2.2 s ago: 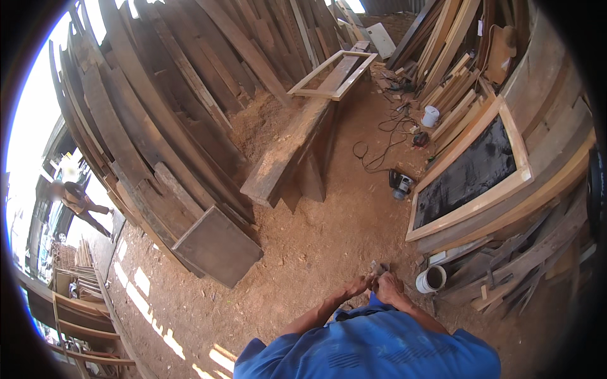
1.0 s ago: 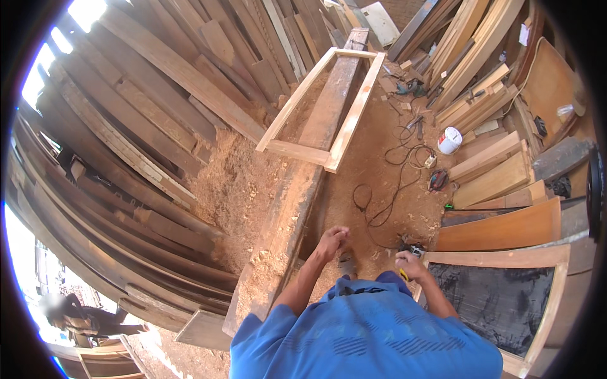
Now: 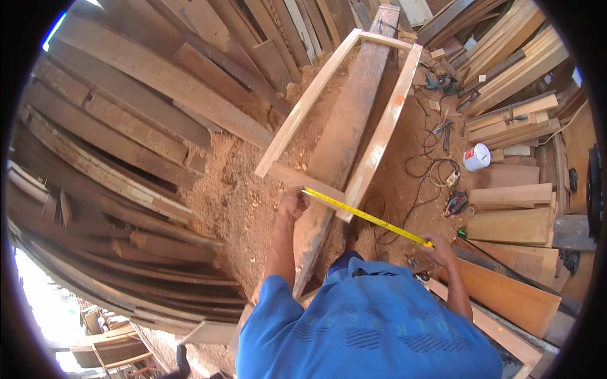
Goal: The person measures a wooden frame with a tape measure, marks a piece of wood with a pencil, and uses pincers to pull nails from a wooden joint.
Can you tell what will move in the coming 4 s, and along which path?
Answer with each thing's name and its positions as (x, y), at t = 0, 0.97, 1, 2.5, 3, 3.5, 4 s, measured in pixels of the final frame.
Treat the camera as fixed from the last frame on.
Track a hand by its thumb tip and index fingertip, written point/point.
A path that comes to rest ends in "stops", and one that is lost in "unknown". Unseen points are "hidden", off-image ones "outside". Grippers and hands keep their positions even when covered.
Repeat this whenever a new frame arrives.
yellow tape measure: (429, 246) (399, 205) (400, 206) hidden hidden hidden (447, 209)
left hand: (304, 191)/(305, 191) (306, 156)/(309, 163) (307, 157)/(310, 163) (262, 180)/(269, 184) (268, 178)/(276, 181) (300, 200)/(297, 207) (302, 200)/(304, 209)
right hand: (420, 251)/(420, 240) (393, 208)/(396, 202) (394, 207)/(396, 202) (405, 224)/(413, 223) (414, 224)/(420, 223) (432, 215)/(434, 212) (446, 214)/(450, 206)

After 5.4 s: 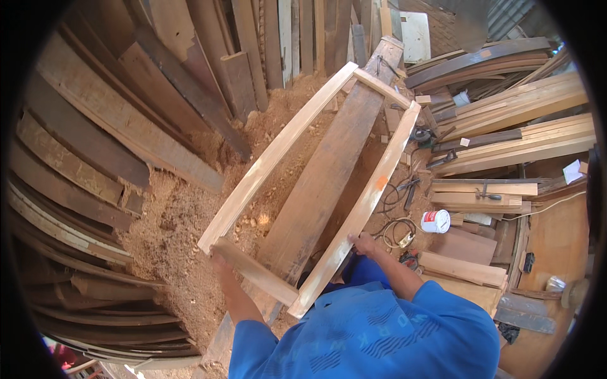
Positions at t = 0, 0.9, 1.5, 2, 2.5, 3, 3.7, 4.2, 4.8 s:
open light wooden frame: (316, 185) (302, 146) stops
left hand: (211, 245)/(218, 243) (301, 195)/(276, 198) (315, 155)/(295, 154) (320, 130)/(306, 126) (316, 124)/(301, 123) (322, 123)/(308, 120) (324, 127)/(305, 114) (302, 136)/(295, 121) (321, 150)/(311, 150)
right hand: (349, 235)/(350, 239) (412, 212)/(413, 216) (411, 188)/(412, 191) (404, 177)/(405, 182) (394, 196)/(396, 201) (399, 202)/(402, 201) (390, 240)/(389, 243) (379, 243)/(374, 248) (383, 259)/(378, 261)

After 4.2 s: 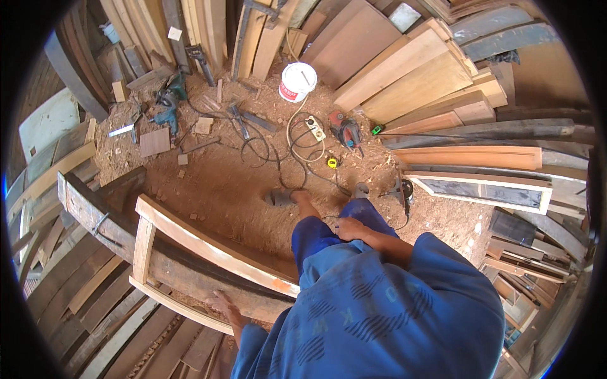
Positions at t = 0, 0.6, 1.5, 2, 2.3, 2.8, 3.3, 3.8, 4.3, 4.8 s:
left hand: (222, 290)/(207, 295) (246, 307)/(243, 303) (366, 224)/(366, 213) (340, 240)/(345, 229) (318, 254)/(326, 241) (348, 250)/(335, 240) (373, 242)/(358, 228) (365, 249)/(352, 235) (313, 266)/(300, 255) (209, 256)/(203, 261)
right hand: (335, 231)/(337, 230) (350, 216)/(350, 215) (387, 220)/(384, 216) (369, 234)/(366, 225) (357, 246)/(357, 237) (346, 234)/(346, 241) (357, 224)/(355, 227) (351, 230)/(349, 234) (320, 235)/(326, 235) (256, 186)/(264, 187)

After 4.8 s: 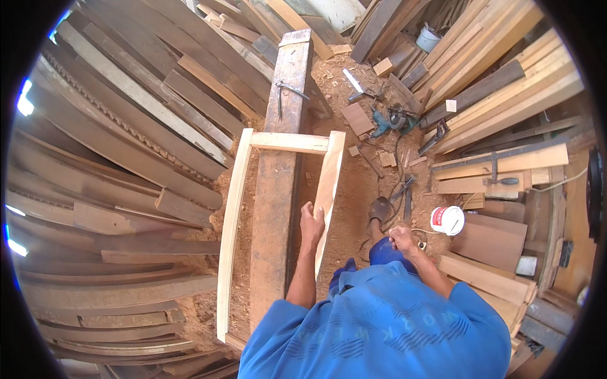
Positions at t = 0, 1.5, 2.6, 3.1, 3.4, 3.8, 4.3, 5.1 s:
dark pencil: hidden hidden hidden hidden (370, 78) (371, 75) (367, 76) (274, 125)
left hand: (321, 208)/(310, 203) (336, 162)/(330, 164) (309, 70)/(298, 56) (309, 63)/(293, 52) (310, 64)/(297, 53) (310, 59)/(297, 50) (311, 65)/(299, 54) (284, 225)/(272, 236)
right hand: (390, 230)/(391, 237) (415, 132)/(417, 135) (382, 83)/(381, 81) (376, 74)/(375, 71) (376, 79)/(376, 81) (370, 82)/(370, 80) (368, 79)/(369, 80) (273, 129)/(272, 128)

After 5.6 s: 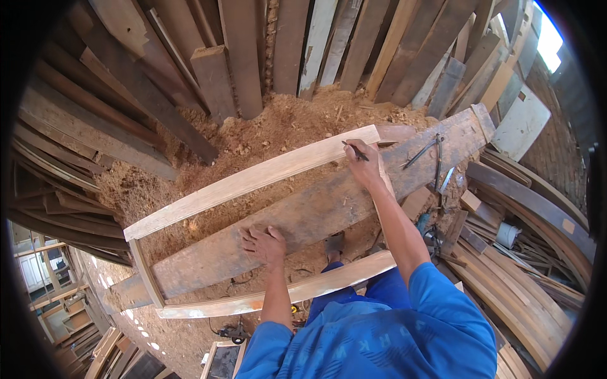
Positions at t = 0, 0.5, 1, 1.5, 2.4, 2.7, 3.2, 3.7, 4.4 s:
dark pencil: (356, 151) (383, 164) (348, 199) (199, 232) (136, 241) (135, 228) (143, 221) (147, 232) (149, 215)
left hand: (270, 230)/(249, 229) (270, 230)/(249, 229) (272, 228)/(252, 227) (238, 257)/(218, 246) (157, 274)/(145, 272) stops
right hand: (349, 149)/(348, 145) (377, 162)/(375, 163) (340, 198)/(339, 195) (196, 231)/(197, 231) (138, 244)/(141, 243) (137, 229)/(138, 228) (144, 223)/(146, 220) (148, 233)/(150, 230) (148, 216)/(150, 215)

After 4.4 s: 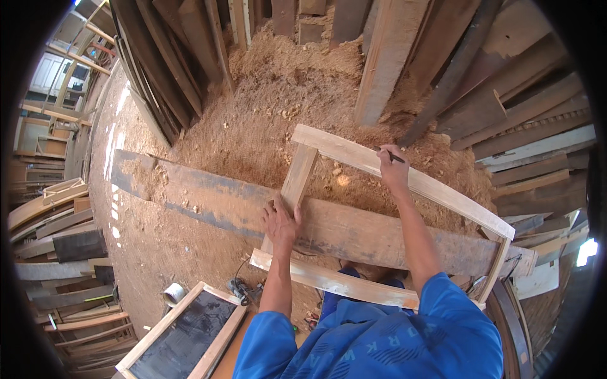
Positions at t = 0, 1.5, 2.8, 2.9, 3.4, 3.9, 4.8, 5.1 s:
dark pencil: (393, 155) (402, 339) hidden hidden hidden hidden hidden hidden
metal pincers: (514, 262) (514, 262) (527, 270) (526, 285) (453, 289) (360, 273) (294, 276) (298, 273)
left hand: (297, 206)/(276, 192) (426, 236)/(434, 219) (430, 250)/(437, 231) (431, 250)/(439, 231) (434, 256)/(436, 242) (352, 261)/(362, 260) (278, 242)/(277, 245) (279, 244)/(276, 244)
right hand: (380, 151)/(379, 151) (400, 338)/(396, 342) (519, 284)/(515, 287) (516, 296)/(509, 300) (447, 321)/(441, 326) (363, 308)/(366, 304) (295, 288)/(298, 291) (302, 287)/(306, 290)

